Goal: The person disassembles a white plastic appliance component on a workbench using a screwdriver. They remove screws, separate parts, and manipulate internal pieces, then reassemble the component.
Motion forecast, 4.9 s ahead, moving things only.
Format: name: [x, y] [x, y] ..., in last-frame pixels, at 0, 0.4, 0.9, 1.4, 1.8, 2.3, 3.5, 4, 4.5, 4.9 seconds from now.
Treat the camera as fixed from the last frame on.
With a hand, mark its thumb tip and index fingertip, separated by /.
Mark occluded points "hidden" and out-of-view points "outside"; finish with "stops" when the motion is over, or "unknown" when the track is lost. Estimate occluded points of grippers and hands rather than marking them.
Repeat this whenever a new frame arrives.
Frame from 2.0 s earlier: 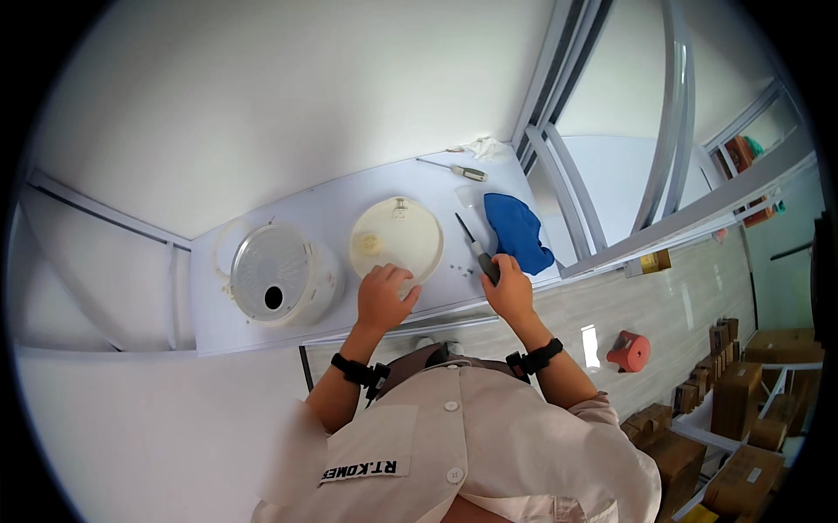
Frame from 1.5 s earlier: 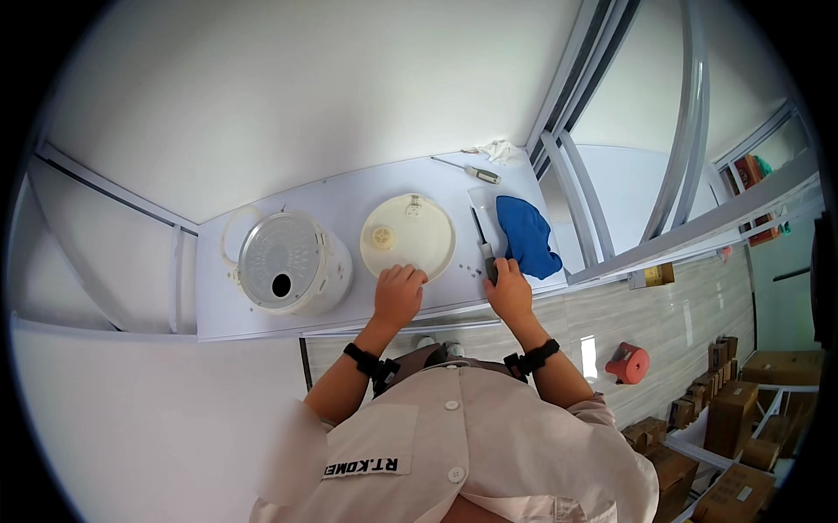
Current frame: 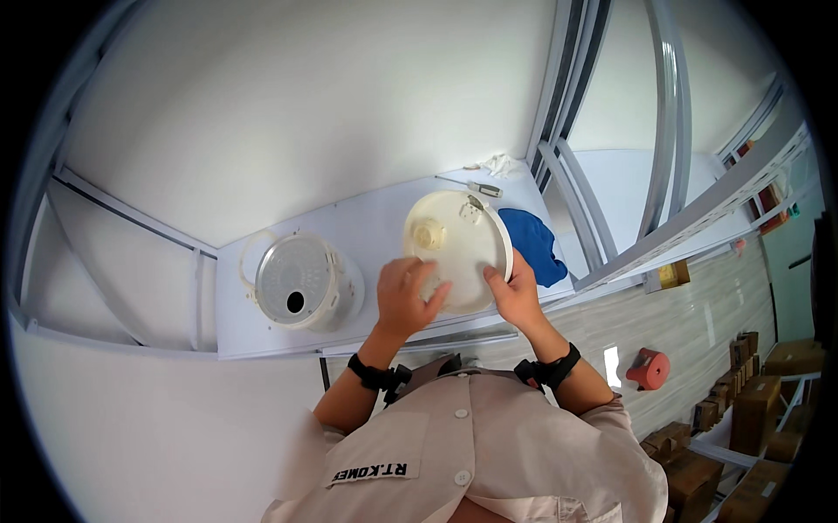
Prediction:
round white plastic lid: [457, 251] [458, 256] [462, 254] [474, 248] [476, 250] [484, 248] [471, 262] [481, 257] [488, 256] [481, 261]
small yellowish vent cap: [427, 234] [423, 244] [424, 238] [421, 249] [414, 253] [412, 279] hidden hidden [419, 284] [421, 284]
left hand: [444, 283]/[434, 265] [435, 253]/[416, 230] [437, 244]/[417, 230] [429, 262]/[409, 237] [426, 267]/[405, 242] [420, 287]/[406, 266] [451, 265]/[434, 233] [442, 270]/[421, 243] [428, 295]/[413, 272] [429, 295]/[418, 272]
right hand: [485, 267]/[483, 249] [486, 275]/[485, 254] [488, 276]/[489, 256] [506, 265]/[505, 242] [506, 266]/[506, 244] [513, 265]/[513, 246] [498, 277]/[496, 256] [510, 271]/[510, 251] [516, 269]/[516, 252] [504, 271]/[506, 256]

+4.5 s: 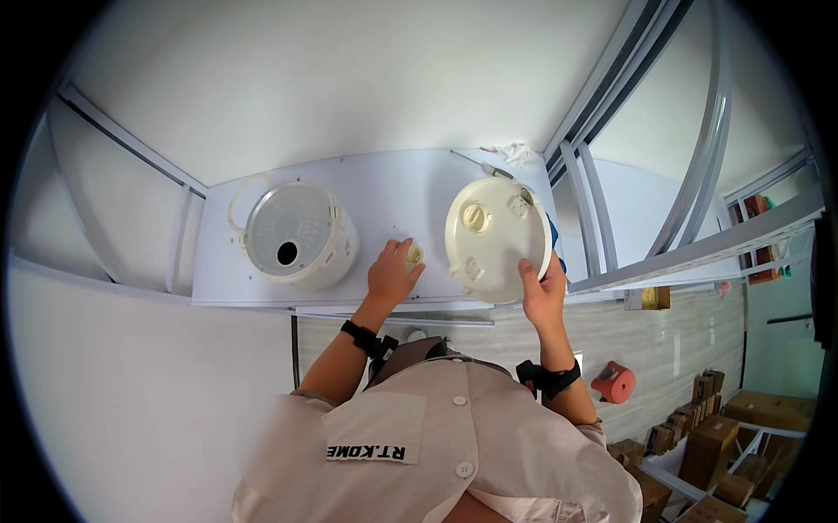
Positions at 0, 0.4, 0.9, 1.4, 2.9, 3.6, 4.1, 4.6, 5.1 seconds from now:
round white plastic lid: [498, 241] [488, 244] [468, 235] [454, 226] [435, 199] [416, 215] [419, 225] [429, 188] [450, 195]
small yellowish vent cap: [414, 255] [416, 255] [402, 256] [396, 268] [401, 272] [399, 273] [399, 273] hidden hidden
left hand: [421, 268]/[410, 242] [421, 268]/[414, 243] [407, 267]/[397, 243] [403, 280]/[394, 257] [412, 285]/[398, 258] [401, 268]/[374, 234] [408, 232]/[375, 213] [425, 240]/[413, 201] [448, 255]/[451, 243]
right hand: [523, 259]/[524, 242] [510, 259]/[513, 244] [490, 245]/[494, 233] [474, 235]/[502, 218] [446, 240]/[451, 211] [435, 263]/[406, 249] [436, 273]/[406, 263] [450, 258]/[455, 231] [442, 275]/[462, 220]

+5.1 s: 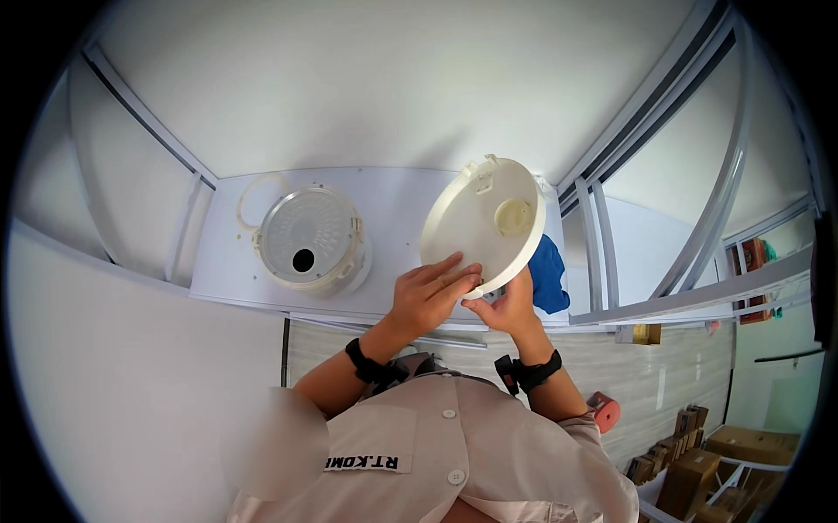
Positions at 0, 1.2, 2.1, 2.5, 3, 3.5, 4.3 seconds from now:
round white plastic lid: [483, 228] [469, 238] [431, 237] [440, 248] stops
white plastic lid handle: hidden [471, 262] [518, 249] [519, 241] [514, 241] [455, 245] [415, 248]
left hand: [465, 281]/[471, 270] [448, 279]/[448, 246] [420, 274]/[440, 256] [432, 285]/[444, 281] [434, 293]/[442, 290] [429, 296]/[435, 283] [412, 308]/[405, 278]
right hand: [458, 301]/[483, 249] [442, 276]/[471, 263] [500, 256]/[510, 240] [500, 263]/[521, 229] [491, 263]/[515, 228] [465, 269]/[466, 229] [431, 265]/[422, 249]

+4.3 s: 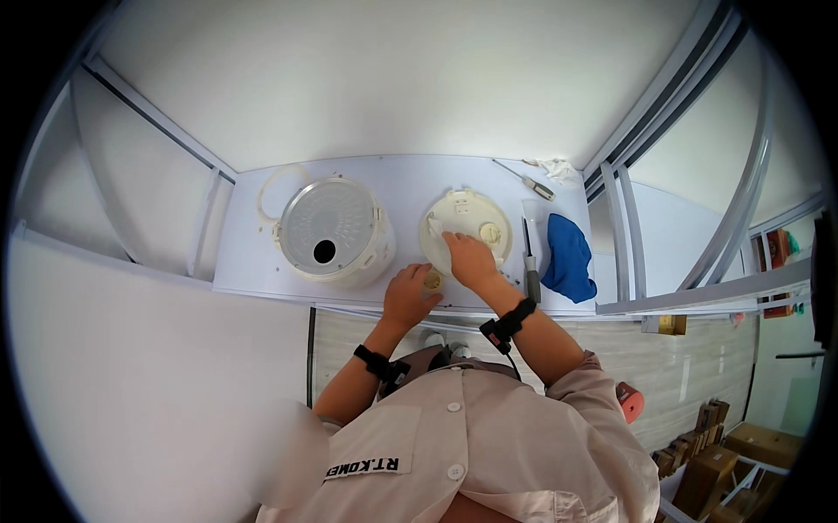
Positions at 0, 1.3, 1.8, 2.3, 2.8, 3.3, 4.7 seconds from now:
gray-handled screwdriver: [530, 263] [530, 263] [530, 263] [532, 264] [534, 261] [539, 256] [225, 269]
white plastic lid handle: [440, 235] [459, 250] stops
left hand: [437, 296]/[429, 266] [428, 291]/[426, 265] [453, 285]/[449, 266] [474, 300]/[474, 291] [473, 304]/[474, 297] [469, 301]/[470, 295] [355, 271]/[350, 266]
right hand: [456, 252]/[447, 236] [505, 257]/[508, 238] [525, 292]/[535, 273] [520, 298]/[539, 278] [529, 289]/[539, 273] [549, 281]/[559, 265] [361, 299]/[398, 286]

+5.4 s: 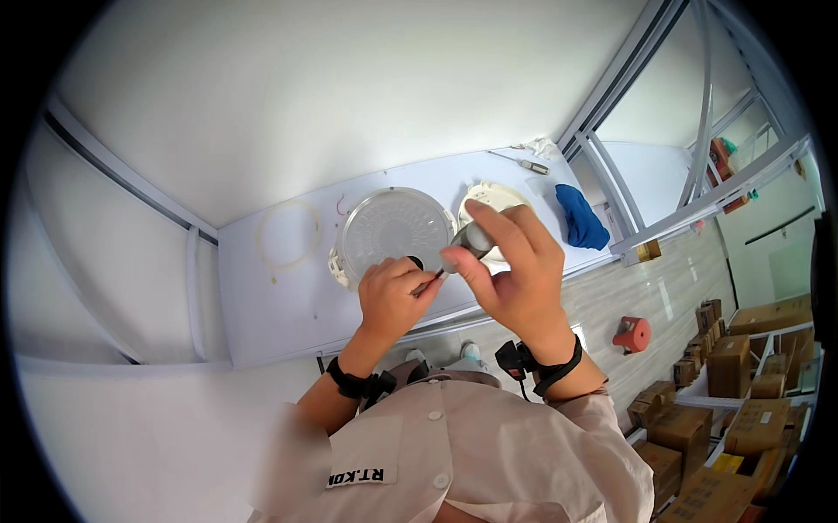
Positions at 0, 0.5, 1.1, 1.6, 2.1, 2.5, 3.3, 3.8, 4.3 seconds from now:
right hand: [445, 252]/[469, 206] [446, 253]/[465, 204] [436, 264]/[453, 213] [442, 260]/[449, 205] [448, 264]/[454, 212] [447, 267]/[450, 221] [459, 258]/[460, 213] [457, 259]/[455, 212] [450, 269]/[447, 220]

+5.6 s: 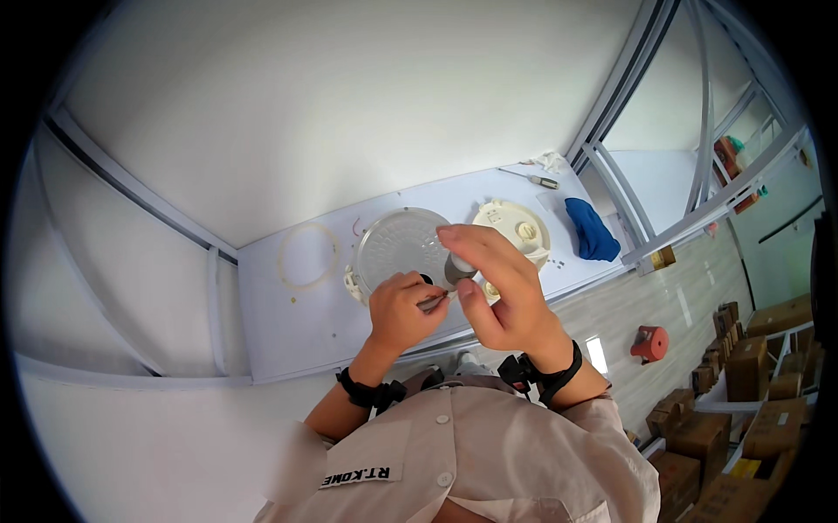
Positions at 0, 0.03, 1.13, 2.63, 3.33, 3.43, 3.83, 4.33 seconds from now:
gray-handled screwdriver: [456, 273] [454, 273] [466, 267] [482, 248] [507, 238] stops
left hand: [443, 297]/[439, 295] [443, 298]/[438, 295] [443, 298]/[440, 291] [446, 294]/[440, 296] [433, 279]/[436, 272] [427, 276]/[429, 265] [462, 284]/[450, 260] [442, 302]/[449, 281]
right hand: [446, 283]/[441, 238] [445, 283]/[440, 236] [453, 278]/[462, 217] [482, 250]/[506, 192] [510, 241]/[541, 189] [513, 239]/[546, 189] [513, 240]/[552, 198] [511, 241]/[550, 195]

